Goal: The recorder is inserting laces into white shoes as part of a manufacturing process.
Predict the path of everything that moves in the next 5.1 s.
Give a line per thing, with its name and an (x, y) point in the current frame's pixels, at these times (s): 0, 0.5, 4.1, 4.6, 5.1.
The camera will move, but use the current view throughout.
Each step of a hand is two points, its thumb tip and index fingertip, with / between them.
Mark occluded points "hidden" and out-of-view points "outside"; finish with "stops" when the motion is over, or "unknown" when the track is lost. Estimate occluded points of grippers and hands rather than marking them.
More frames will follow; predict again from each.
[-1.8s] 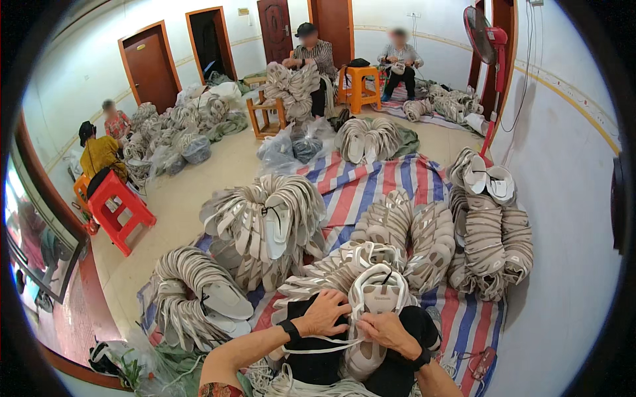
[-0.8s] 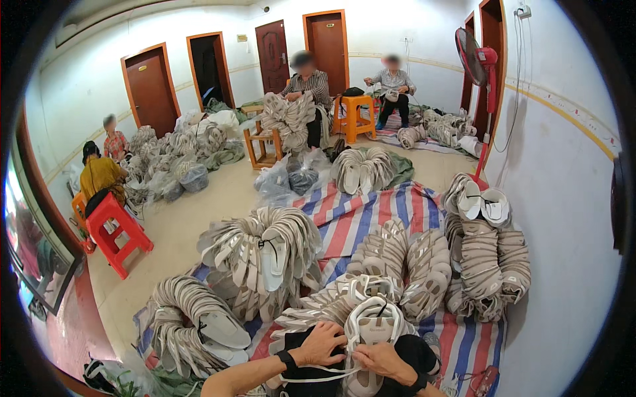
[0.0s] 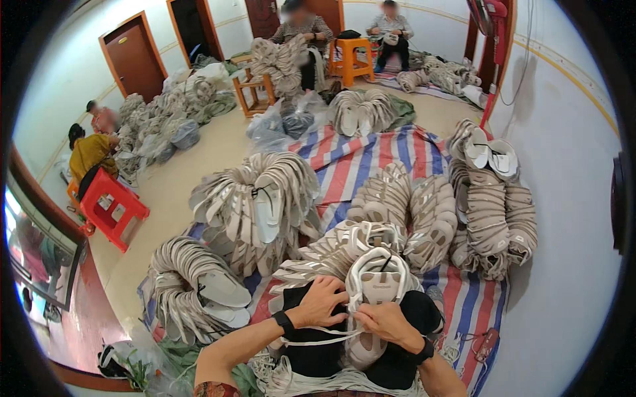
white flat shoelace: (351, 334) (351, 329) (388, 303) (384, 309) (383, 371)
left hand: (345, 314)/(343, 301) (346, 310)/(343, 297) (350, 321)/(347, 312) (348, 335)/(348, 327) (376, 340)/(380, 336)

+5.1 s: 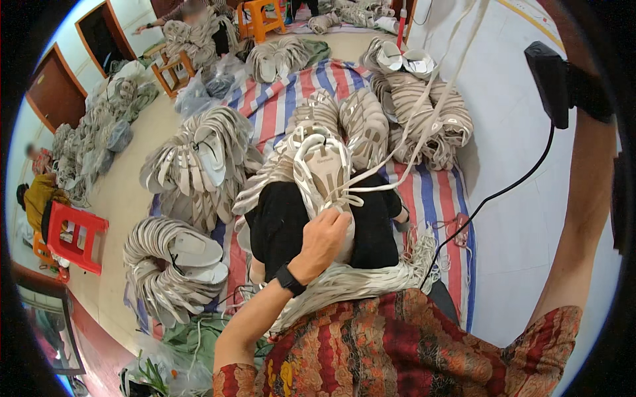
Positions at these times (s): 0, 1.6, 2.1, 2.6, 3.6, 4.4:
white flat shoelace: (346, 190) hidden (355, 194) (326, 202) (331, 205) (329, 208)
left hand: (346, 225)/(348, 218) (350, 248)/(358, 239) (351, 198)/(347, 195) (154, 205)/(161, 225) (314, 206)/(304, 213) (312, 212)/(304, 215)

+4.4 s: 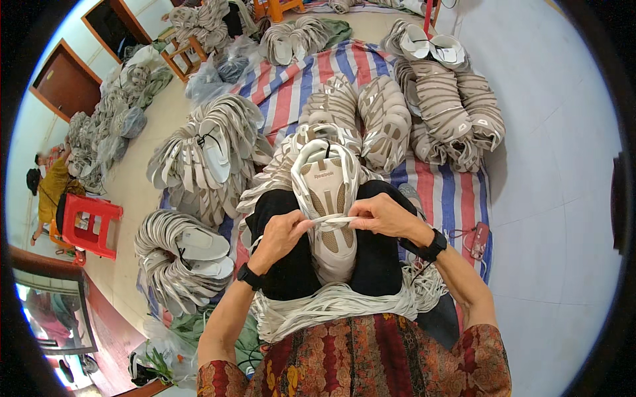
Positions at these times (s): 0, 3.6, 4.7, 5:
left hand: (312, 222)/(304, 223) (300, 196)/(305, 192) (335, 200)/(337, 204) (336, 198)/(338, 202)
right hand: (354, 225)/(355, 219) (364, 209)/(360, 206) (358, 205)/(359, 204) (358, 208)/(358, 207)

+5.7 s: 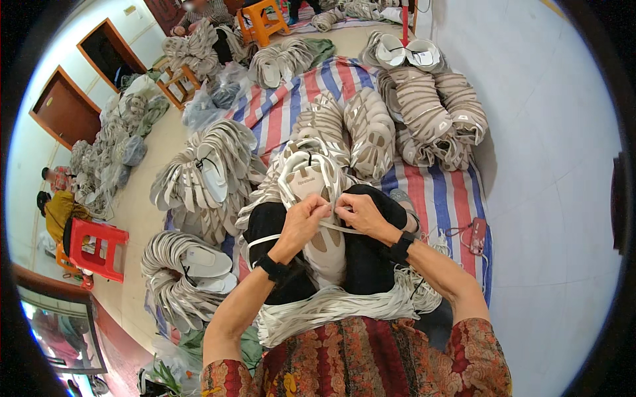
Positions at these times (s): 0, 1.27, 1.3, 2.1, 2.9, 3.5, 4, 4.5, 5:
white flat shoelace: (327, 224) (308, 223) (310, 225) (309, 229) (313, 223) (320, 219) (318, 215) (326, 214) (331, 215)
left hand: (326, 208)/(327, 211) (306, 222)/(305, 225) (306, 223)/(305, 225) (309, 229)/(301, 217) (297, 237)/(301, 235) (301, 232)/(297, 231) (302, 233)/(301, 218) (325, 205)/(323, 200) (332, 212)/(332, 204)
right hand: (337, 208)/(339, 209) (317, 228)/(310, 219) (316, 229)/(310, 220) (313, 222)/(311, 216) (335, 209)/(326, 197) (401, 161)/(394, 144) (365, 175)/(367, 175) (339, 209)/(336, 197) (342, 212)/(344, 202)

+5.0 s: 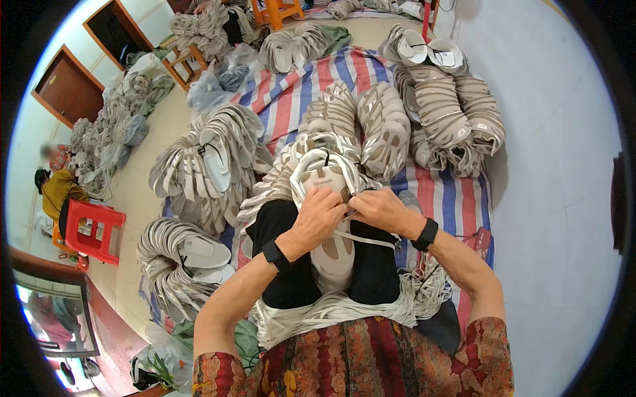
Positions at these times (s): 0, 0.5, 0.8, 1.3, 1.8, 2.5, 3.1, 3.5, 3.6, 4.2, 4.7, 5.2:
white flat shoelace: (342, 220) (325, 215) (325, 218) (329, 219) (330, 221) (333, 221) (327, 217) (330, 216) (324, 218) (324, 218) (328, 220) (324, 226)
left hand: (343, 217)/(344, 209) (176, 206)/(174, 205) (237, 228)/(234, 216) (307, 215)/(303, 209) (320, 228)/(306, 214) (320, 222)/(302, 209) (156, 219)/(152, 212) (180, 244)/(176, 238) (218, 231)/(212, 222) (302, 222)/(297, 225) (223, 255)/(222, 258) (120, 314)/(121, 314)
right hand: (353, 218)/(357, 208) (346, 212)/(353, 204) (372, 212)/(372, 198) (387, 225)/(379, 212) (377, 221)/(384, 225) (384, 207)/(393, 216) (357, 228)/(362, 223) (344, 228)/(343, 219) (349, 221)/(350, 213) (348, 215)/(356, 214) (445, 197)/(450, 198) (578, 181)/(581, 186)

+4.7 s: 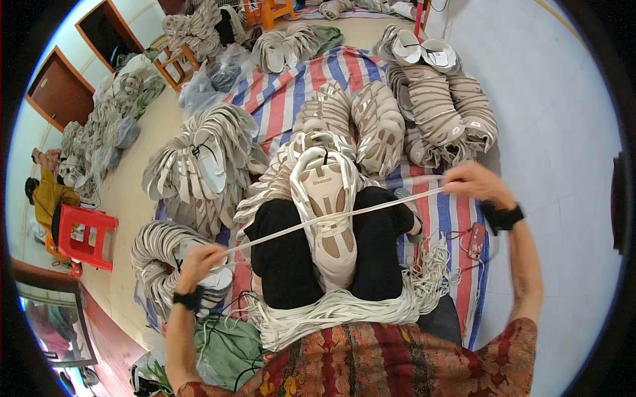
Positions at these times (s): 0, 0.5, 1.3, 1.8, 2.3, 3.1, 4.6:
white flat shoelace: (331, 217) (331, 222) (334, 214) (339, 215) (324, 217) (318, 221) (347, 221)
left hand: (222, 256)/(220, 259) (117, 322)/(118, 321) (223, 212)/(222, 198) (335, 194)/(337, 195) (292, 202)/(296, 201) (309, 219)/(303, 204) (344, 211)/(342, 206)
right hand: (446, 192)/(450, 193) (572, 175)/(575, 180) (365, 206)/(359, 200) (350, 203)/(350, 200) (337, 205)/(340, 197) (321, 213)/(318, 207) (351, 207)/(348, 215)

